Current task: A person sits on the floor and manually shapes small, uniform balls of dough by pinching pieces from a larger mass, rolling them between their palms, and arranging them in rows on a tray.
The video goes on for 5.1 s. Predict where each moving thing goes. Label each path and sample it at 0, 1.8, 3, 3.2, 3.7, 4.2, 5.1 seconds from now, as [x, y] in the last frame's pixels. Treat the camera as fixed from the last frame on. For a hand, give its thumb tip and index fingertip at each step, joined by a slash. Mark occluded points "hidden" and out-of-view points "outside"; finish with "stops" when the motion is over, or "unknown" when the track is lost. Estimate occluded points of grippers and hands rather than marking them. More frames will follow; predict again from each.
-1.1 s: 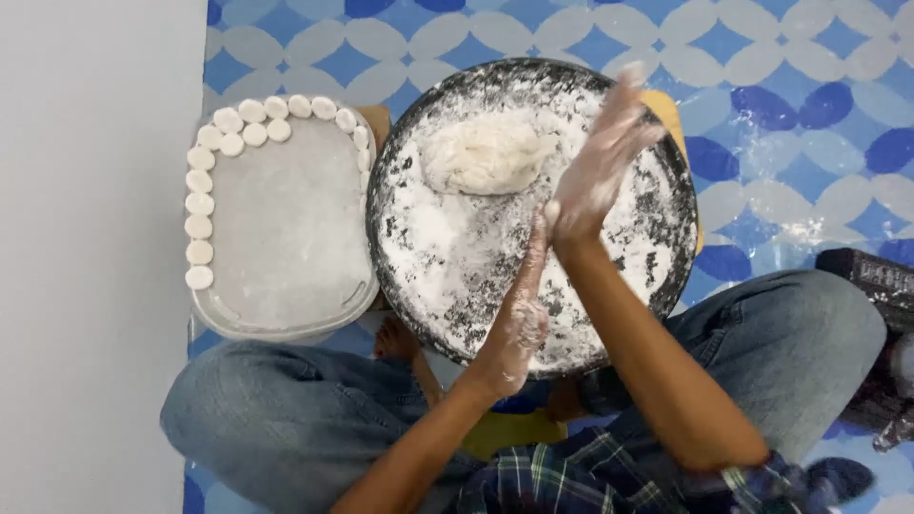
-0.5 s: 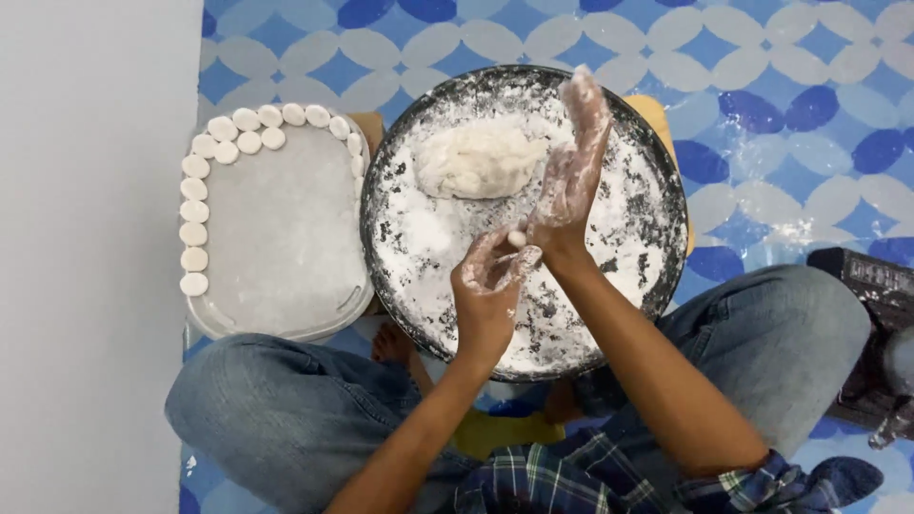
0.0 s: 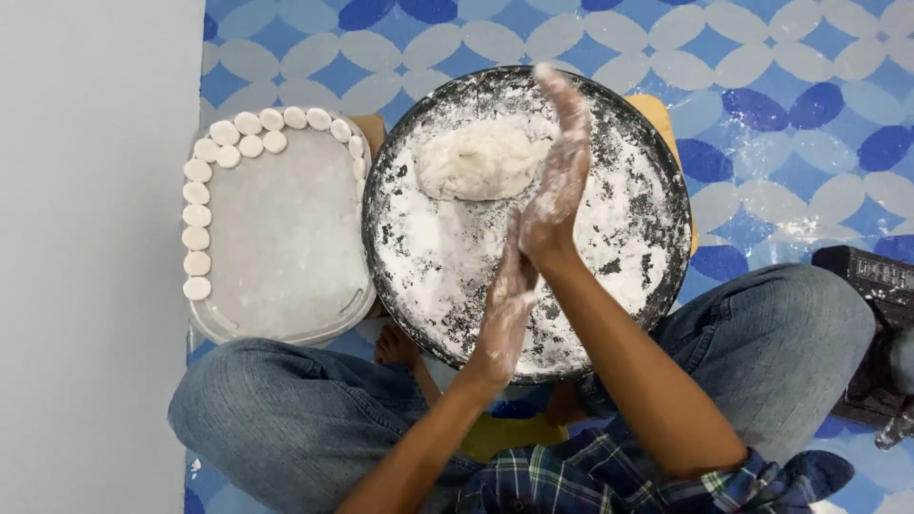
small white dough piece: hidden hidden hidden [520, 235] [569, 231] [548, 224] [500, 215]
left hand: [541, 293]/[514, 210] [464, 254]/[465, 199] [471, 228]/[475, 190] [493, 261]/[502, 210] [584, 293]/[542, 209] [551, 272]/[526, 203] [500, 243]/[493, 213]
right hand: [564, 135]/[546, 78] [528, 181]/[532, 140] [524, 217]/[531, 161] [563, 194]/[557, 133] [574, 193]/[617, 137] [530, 226]/[592, 160] [495, 199]/[571, 153]

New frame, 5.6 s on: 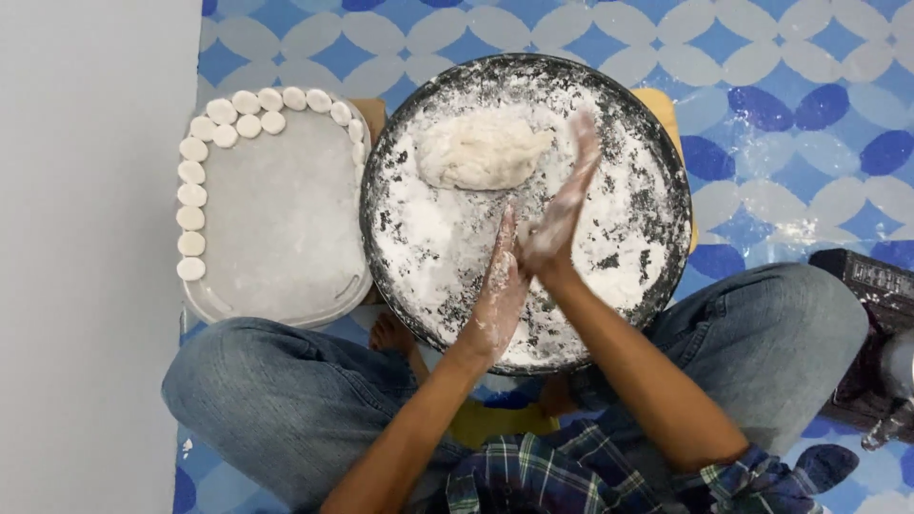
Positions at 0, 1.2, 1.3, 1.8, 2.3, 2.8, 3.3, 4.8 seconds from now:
small white dough piece: hidden [507, 216] [513, 214] [545, 230] [525, 209] [510, 229] [516, 250] [500, 202]
left hand: [522, 259]/[513, 214] [487, 253]/[483, 211] [510, 264]/[489, 225] [473, 288]/[468, 257] [454, 274]/[425, 241] [484, 293]/[473, 231] [501, 288]/[507, 258] [394, 217]/[391, 210]
right hand: [558, 208]/[600, 132] [528, 222]/[520, 202] [527, 219]/[517, 210] [565, 234]/[561, 232] [546, 230]/[545, 231] [543, 236]/[534, 233] [544, 233]/[536, 235] [602, 174]/[591, 183]

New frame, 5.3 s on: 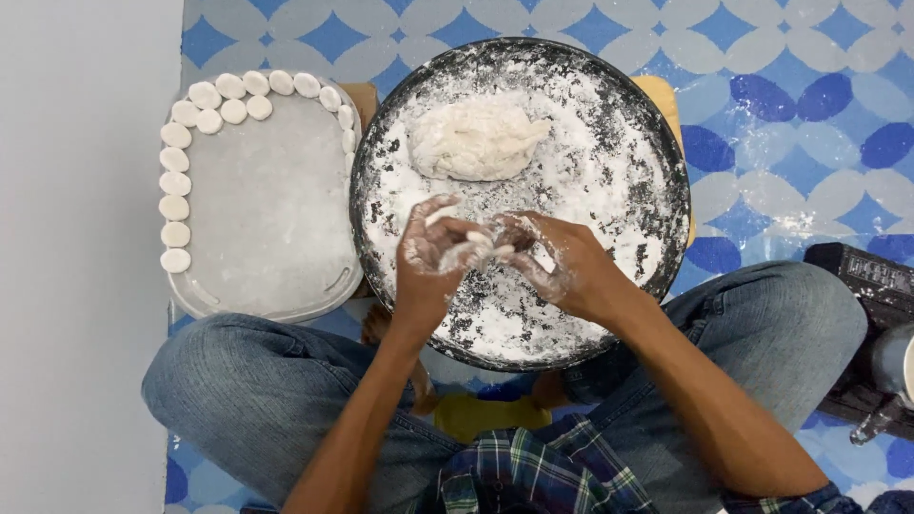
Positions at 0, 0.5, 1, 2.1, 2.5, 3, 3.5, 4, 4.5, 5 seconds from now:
small white dough piece: [483, 243] [494, 240] [493, 248] [514, 212] [478, 242] [528, 229] [483, 211] [496, 227] [521, 250] [473, 264]
left hand: [477, 247]/[455, 193] [477, 255]/[448, 223] [490, 251]/[482, 212] [486, 230]/[453, 211] [414, 216]/[429, 214] [486, 260]/[492, 229] [432, 218]/[442, 199] [434, 227]/[447, 234] [490, 262]/[493, 227] [464, 240]/[461, 203]
right hand: [511, 243]/[501, 227] [529, 243]/[509, 221] [513, 245]/[508, 241] [565, 200]/[576, 172] [529, 235]/[527, 214] [561, 217]/[561, 199] [537, 217]/[534, 199] [538, 215]/[534, 200] [541, 249]/[531, 231] [510, 272]/[494, 254]

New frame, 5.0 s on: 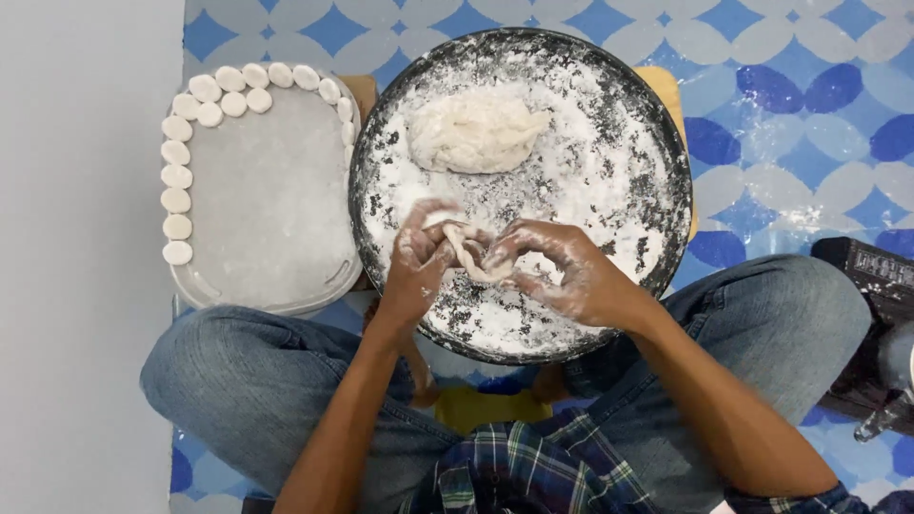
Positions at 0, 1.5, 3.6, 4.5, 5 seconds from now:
small white dough piece: [473, 260] [488, 242] [552, 229] hidden hidden
left hand: [464, 235]/[461, 199] [466, 255]/[426, 234] unknown
right hand: [510, 268]/[494, 250] [502, 252]/[497, 217] [560, 206]/[539, 216] [547, 226]/[559, 131] [522, 231]/[542, 122]

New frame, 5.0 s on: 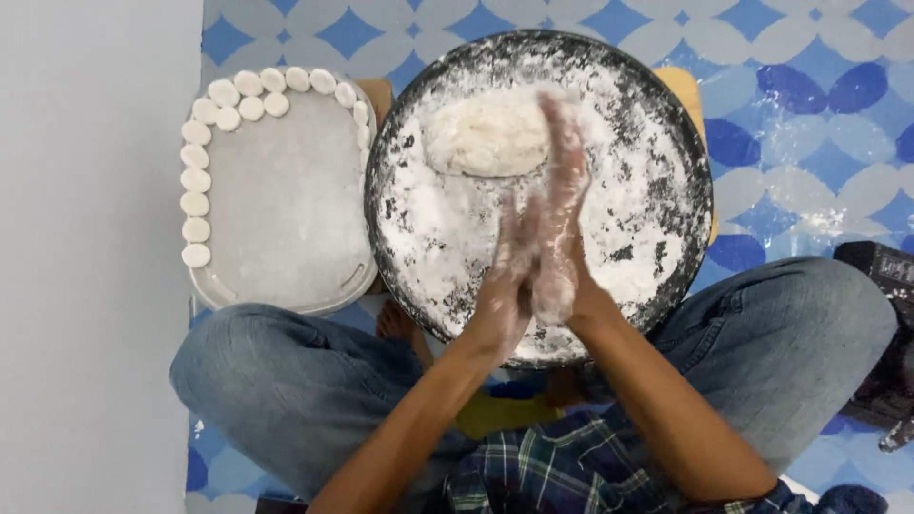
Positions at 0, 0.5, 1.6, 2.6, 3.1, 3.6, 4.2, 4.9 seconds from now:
left hand: [525, 241]/[508, 182] [504, 272]/[502, 192] [486, 241]/[463, 192] [460, 220]/[469, 175] [457, 220]/[493, 180] [447, 230]/[492, 182] [481, 236]/[509, 194] [526, 242]/[475, 196]
right hand: [539, 249]/[561, 137] [536, 288]/[583, 165] [471, 379]/[487, 217] [477, 213]/[556, 114] [514, 271]/[562, 150] [485, 229]/[561, 163] [506, 187]/[579, 125] [560, 200]/[533, 167]

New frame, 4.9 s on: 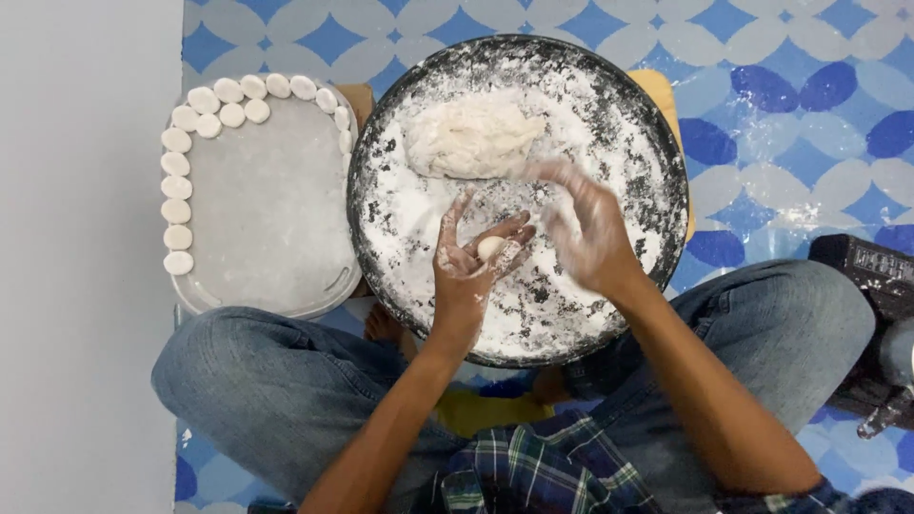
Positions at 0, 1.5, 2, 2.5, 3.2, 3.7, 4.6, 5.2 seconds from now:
small white dough piece: [491, 248] hidden hidden hidden hidden hidden hidden [536, 272]
left hand: [510, 242]/[461, 199] [498, 244]/[463, 194] [494, 251]/[474, 197] [494, 252]/[479, 199] [492, 261]/[483, 207] [478, 262]/[486, 205] [494, 257]/[496, 206] [505, 277]/[508, 237]
right hand: [542, 200]/[516, 168] [529, 327]/[513, 309] [529, 354]/[526, 295] [512, 321]/[523, 256] [550, 320]/[546, 254] [528, 323]/[539, 280] [550, 323]/[536, 290] [542, 282]/[550, 274]

